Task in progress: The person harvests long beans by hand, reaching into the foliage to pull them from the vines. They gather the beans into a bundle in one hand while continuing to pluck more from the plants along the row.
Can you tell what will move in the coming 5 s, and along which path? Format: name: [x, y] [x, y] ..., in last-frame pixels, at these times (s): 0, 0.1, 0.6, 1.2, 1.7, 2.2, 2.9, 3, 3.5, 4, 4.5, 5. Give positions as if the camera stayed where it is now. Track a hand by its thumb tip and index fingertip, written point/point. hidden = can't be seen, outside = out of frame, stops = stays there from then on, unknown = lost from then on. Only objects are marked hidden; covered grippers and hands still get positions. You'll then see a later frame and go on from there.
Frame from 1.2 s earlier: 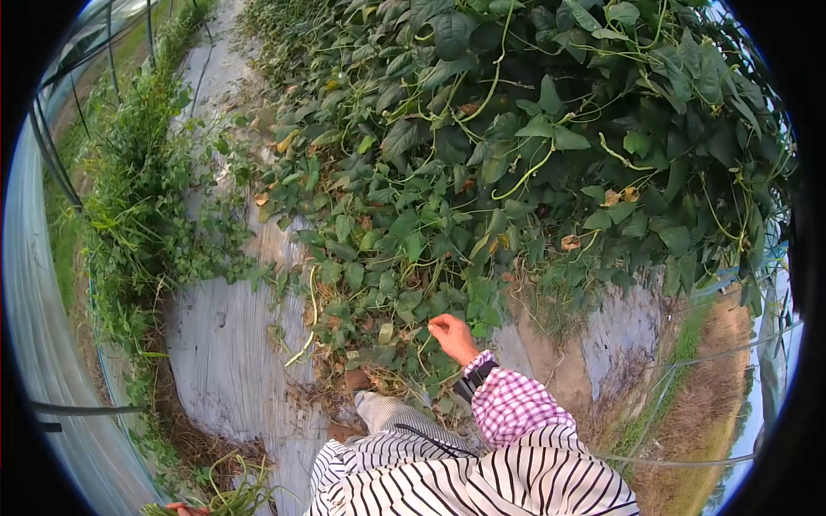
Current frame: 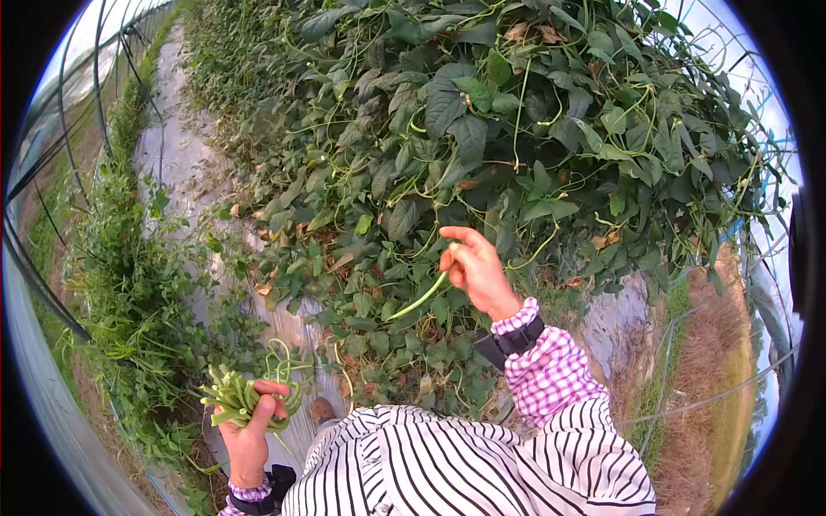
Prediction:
bundle of long green beans: [240, 397] [260, 374] [246, 337] [187, 319] [206, 228] [243, 218] [274, 216] [257, 212] [210, 242] [225, 229] [210, 226] [201, 223]
long green bean: [423, 297] [352, 346] hidden hidden hidden hidden hidden hidden hidden hidden hidden hidden
long green bean: hidden hidden hidden hidden hidden [543, 181] [308, 209] hidden hidden hidden hidden hidden
left hand: [270, 397]/[266, 391] [285, 376]/[283, 366] [271, 347]/[274, 338] [185, 311]/[184, 302] [226, 233]/[220, 237] [254, 210]/[251, 212] [293, 226]/[292, 222] [275, 221]/[273, 212] [211, 250]/[220, 225] [230, 224]/[226, 217] [215, 220]/[213, 215] [211, 213]/[210, 202]
right hand: [457, 247]/[445, 235] [380, 296]/[366, 281] [368, 263]/[372, 241] [551, 149]/[554, 151] [563, 155]/[560, 154] [566, 185]/[562, 177] [375, 209]/[373, 205] [428, 210]/[425, 211] [464, 139]/[464, 135] [493, 121]/[496, 116] [507, 130]/[499, 125] [459, 192]/[456, 187]

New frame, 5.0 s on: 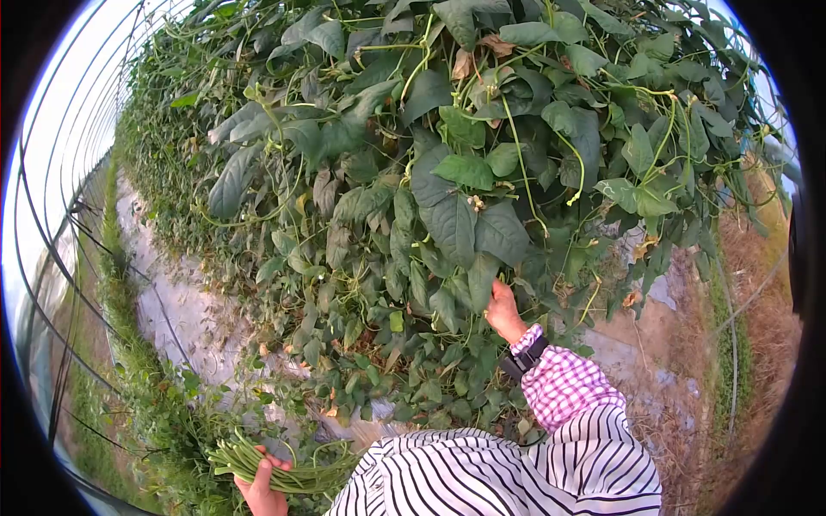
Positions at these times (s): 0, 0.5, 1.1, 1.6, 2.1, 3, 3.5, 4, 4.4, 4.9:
bundle of long green beans: [265, 471] [401, 358] [414, 336] [420, 335] [449, 340] [340, 373] [320, 358] [184, 351] [382, 171] [624, 82]
long green bean: hidden hidden [441, 271] [450, 264] [468, 283] [484, 323] hidden hidden hidden hidden
long green bean: hidden hidden hidden hidden hidden hidden hidden hidden outside [680, 33]
left hand: [267, 460]/[257, 445] [427, 373]/[427, 350] [437, 346]/[440, 332] [445, 351]/[446, 333] [465, 363]/[466, 343] [371, 375]/[368, 357] [348, 372]/[349, 355] [201, 331]/[197, 318] [420, 158]/[397, 143] [649, 97]/[642, 80]
right hand: [481, 285]/[474, 279] [429, 311]/[411, 315] [455, 213]/[451, 214] [462, 196]/[453, 195] [472, 223]/[463, 212] [493, 288]/[492, 261] [608, 3]/outside outside outside [635, 55]/[616, 51]

